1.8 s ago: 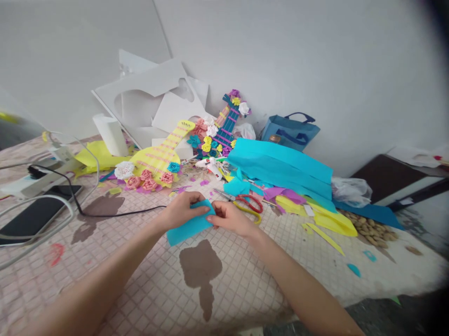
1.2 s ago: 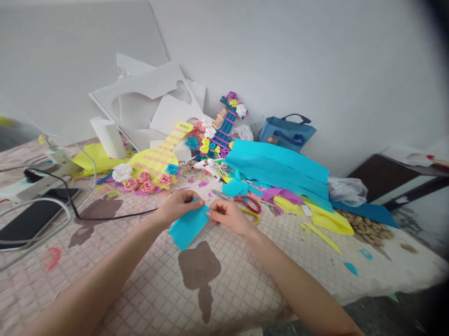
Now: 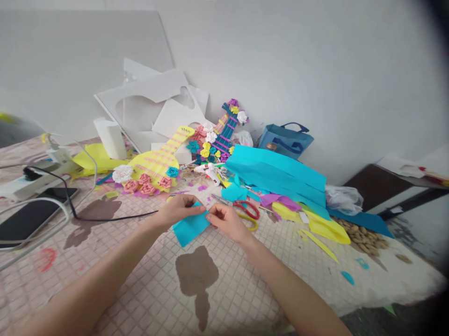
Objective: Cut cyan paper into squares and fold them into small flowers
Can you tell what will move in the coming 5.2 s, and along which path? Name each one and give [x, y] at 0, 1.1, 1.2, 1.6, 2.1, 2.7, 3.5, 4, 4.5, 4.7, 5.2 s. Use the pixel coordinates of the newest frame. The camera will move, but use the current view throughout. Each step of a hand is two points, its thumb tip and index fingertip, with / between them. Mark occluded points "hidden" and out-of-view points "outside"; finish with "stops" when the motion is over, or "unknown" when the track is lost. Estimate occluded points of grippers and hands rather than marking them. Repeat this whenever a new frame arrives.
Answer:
small cyan paper piece: [191, 226] [193, 212] [192, 213] [190, 211] [196, 221] [199, 211] [197, 207] [196, 215] [190, 221] [188, 215] [175, 194]
red and yellow handled scissors: [238, 208] [238, 208] [237, 212] [243, 209] [220, 203] [229, 200] [229, 199] [226, 202] [220, 205] [223, 204] [208, 214]
left hand: [207, 209]/[195, 213] [198, 208]/[193, 211] [196, 207]/[191, 211] [194, 207]/[190, 210] [200, 217]/[197, 215] [194, 216]/[197, 211] [191, 196]/[191, 194] [183, 218]/[192, 213] [194, 224]/[200, 220] [191, 217]/[196, 214] [178, 193]/[177, 188]
right hand: [206, 215]/[212, 221] [227, 202]/[230, 203] [236, 209]/[242, 204] [246, 215]/[250, 209] [208, 216]/[216, 207] [215, 208]/[222, 204] [215, 210]/[222, 205] [212, 213]/[218, 208] [207, 217]/[215, 210] [211, 211]/[216, 210] [222, 208]/[198, 228]

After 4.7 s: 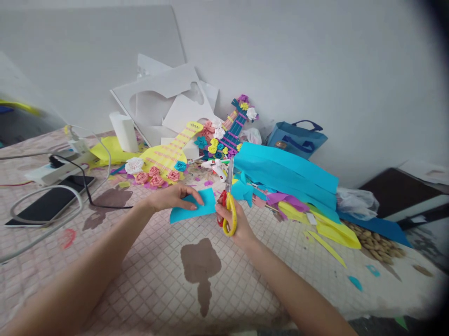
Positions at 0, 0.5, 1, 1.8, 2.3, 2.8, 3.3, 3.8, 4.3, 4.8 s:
small cyan paper piece: [194, 207] [183, 187] [180, 184] [180, 189] [178, 191] [177, 191] [176, 191] [178, 193] stops
red and yellow handled scissors: [229, 197] [216, 206] [210, 211] stops
left hand: [197, 210]/[201, 207] [185, 186]/[184, 181] [181, 183]/[181, 178] [182, 187]/[182, 184] [182, 191]/[181, 189] [181, 190]/[180, 189] [181, 190]/[179, 189] [182, 193]/[182, 191] stops
right hand: [216, 204]/[221, 204] [227, 202]/[203, 220] [224, 207]/[198, 230] [219, 208]/[198, 233] [219, 208]/[198, 234] [218, 208]/[204, 233] [218, 208]/[207, 233] [217, 209]/[201, 236] [220, 206]/[202, 233] [220, 205]/[206, 233]

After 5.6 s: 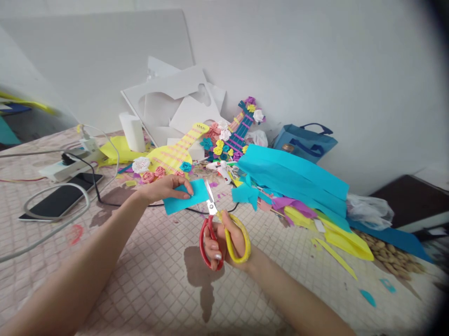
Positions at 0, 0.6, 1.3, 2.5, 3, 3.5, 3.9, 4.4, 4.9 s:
small cyan paper piece: [187, 198] [187, 198] [188, 200] [194, 191] [210, 198] [218, 209] [225, 204] [220, 206] [220, 202]
cyan paper rectangle: hidden hidden hidden hidden hidden hidden [207, 203] [197, 193] [197, 193]
red and yellow handled scissors: [215, 215] [215, 215] [216, 215] [234, 205] [240, 207] [251, 207] stops
left hand: [191, 199]/[191, 196] [191, 200]/[191, 198] [192, 202]/[193, 200] [198, 187]/[200, 185] [210, 195]/[214, 188] [218, 205]/[212, 191] [209, 203]/[206, 196] [217, 201]/[212, 206] [214, 197]/[212, 197]
right hand: [226, 207]/[207, 235] [224, 208]/[211, 234] [226, 208]/[210, 235] [235, 212]/[239, 204] [240, 206]/[245, 206] [226, 202]/[230, 209] [230, 200]/[237, 207] [226, 202]/[228, 207] [228, 202]/[230, 198]

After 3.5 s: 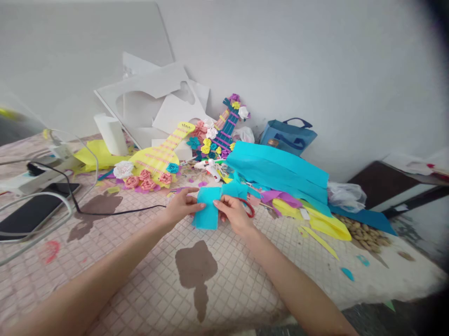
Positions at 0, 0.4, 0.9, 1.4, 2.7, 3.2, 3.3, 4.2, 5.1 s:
small cyan paper piece: [208, 208] [215, 202] [210, 205] [209, 201] [198, 212] [202, 211] [202, 214] [208, 203] [207, 204]
cyan paper rectangle: hidden [197, 203] [184, 195] stops
left hand: [207, 205]/[201, 191] [198, 204]/[196, 196] [206, 200]/[201, 206] [202, 197]/[201, 197] [203, 201]/[198, 206] [205, 204]/[194, 209] stops
right hand: [214, 201]/[220, 208] [219, 199]/[227, 204] [215, 201]/[218, 206] [216, 201]/[219, 197] [212, 200]/[211, 209] [210, 203]/[212, 206] [206, 206]/[208, 207] [209, 200]/[208, 201] [209, 200]/[208, 200]

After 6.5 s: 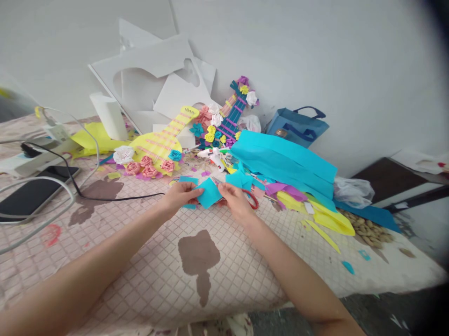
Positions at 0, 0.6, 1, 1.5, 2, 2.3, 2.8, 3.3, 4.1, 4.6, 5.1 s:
small cyan paper piece: [208, 193] [212, 203] [212, 205] [203, 208] [196, 198] [198, 204] [197, 210] [206, 190] [198, 180] [205, 190] [208, 203]
red and yellow handled scissors: [246, 198] [246, 198] [246, 198] [246, 198] [246, 198] [246, 198] [246, 198] [246, 198] [244, 187] [241, 182] [241, 181]
left hand: [207, 190]/[199, 196] [211, 199]/[200, 203] [211, 202]/[200, 205] [209, 194]/[206, 195] [201, 184]/[193, 189] [205, 188]/[197, 193] [209, 196]/[201, 199] [208, 189]/[205, 191] [200, 182]/[196, 183] [208, 191]/[205, 192] [209, 202]/[203, 203]
right hand: [218, 184]/[216, 191] [215, 189]/[218, 195] [219, 184]/[217, 194] [206, 199]/[214, 206] [209, 194]/[211, 205] [206, 198]/[212, 204] [204, 202]/[210, 207] [220, 184]/[220, 191] [244, 197]/[249, 194] [214, 196]/[218, 195] [220, 189]/[222, 188]

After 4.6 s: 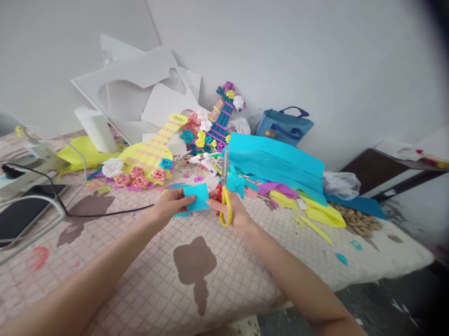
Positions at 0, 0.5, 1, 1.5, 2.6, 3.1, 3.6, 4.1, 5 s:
small cyan paper piece: [196, 197] [201, 209] [196, 196] [174, 175] [178, 175] stops
red and yellow handled scissors: [224, 189] [229, 186] [224, 190] [196, 214] [197, 213] stops
left hand: [199, 198]/[197, 198] [202, 208]/[196, 209] [197, 195]/[195, 197] [171, 177]/[170, 178] [180, 180]/[176, 179] [182, 182]/[178, 179] [182, 182]/[179, 178] [182, 183]/[178, 179] [180, 183]/[176, 180]
right hand: [205, 202]/[211, 201] [211, 195]/[214, 193] [208, 198]/[209, 196] [208, 210]/[185, 241] [206, 207]/[185, 238] [210, 203]/[187, 235] [210, 205]/[190, 240] [212, 203]/[193, 237] [211, 205]/[193, 237]

